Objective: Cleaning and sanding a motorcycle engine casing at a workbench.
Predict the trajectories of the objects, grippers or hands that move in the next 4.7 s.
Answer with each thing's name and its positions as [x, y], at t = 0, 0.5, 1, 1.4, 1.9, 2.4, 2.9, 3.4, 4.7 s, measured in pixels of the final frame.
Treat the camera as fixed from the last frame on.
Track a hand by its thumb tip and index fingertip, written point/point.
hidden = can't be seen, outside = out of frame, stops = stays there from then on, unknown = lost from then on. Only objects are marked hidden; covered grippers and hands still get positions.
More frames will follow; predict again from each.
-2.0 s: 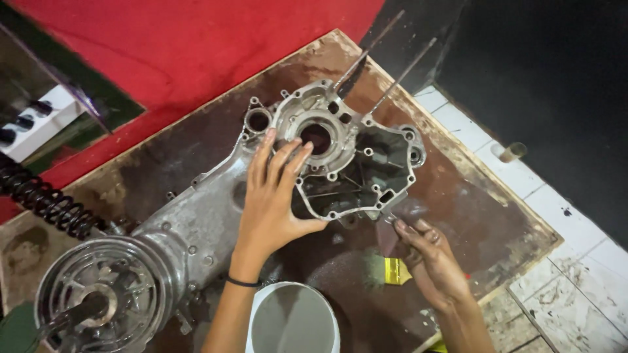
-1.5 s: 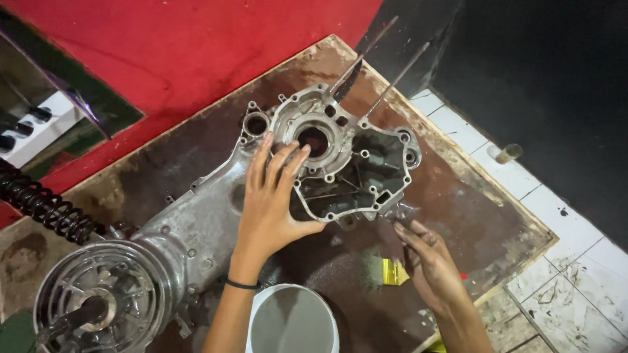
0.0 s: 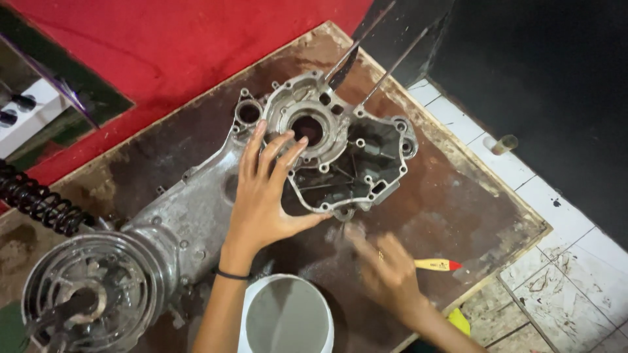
small dark piece of sandpaper: [352, 229] [351, 216] [350, 216] [354, 220] [348, 217] [351, 217] [353, 213] [358, 225] [395, 198]
right hand: [364, 254]/[350, 233] [364, 245]/[348, 210] [364, 245]/[347, 215] [369, 248]/[349, 214] [363, 241]/[346, 216] [366, 240]/[350, 216] [366, 242]/[344, 217] [371, 251]/[356, 229] [393, 216]/[395, 196]

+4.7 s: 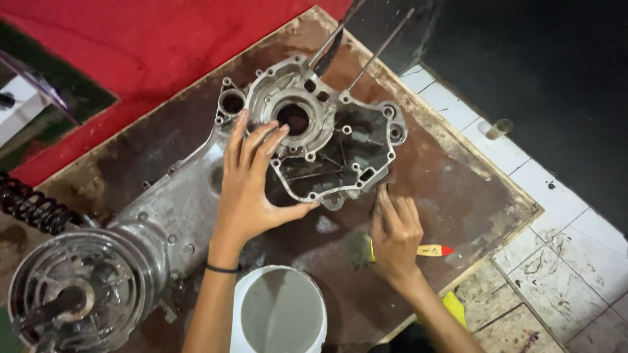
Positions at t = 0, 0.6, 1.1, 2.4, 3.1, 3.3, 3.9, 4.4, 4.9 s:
small dark piece of sandpaper: [384, 184] [381, 186] [381, 191] [362, 200] [379, 194] [374, 198] [376, 197] [376, 198] [392, 188]
right hand: [382, 203]/[383, 183] [381, 210]/[375, 192] [375, 207]/[370, 195] [364, 214]/[364, 196] [374, 202]/[374, 195] [371, 202]/[369, 194] [369, 205]/[370, 196] [368, 203]/[370, 193] [387, 198]/[386, 185]

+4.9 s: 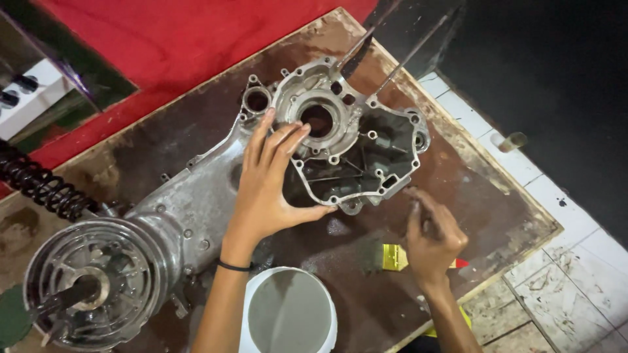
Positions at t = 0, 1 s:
small dark piece of sandpaper: [413, 196] [400, 204]

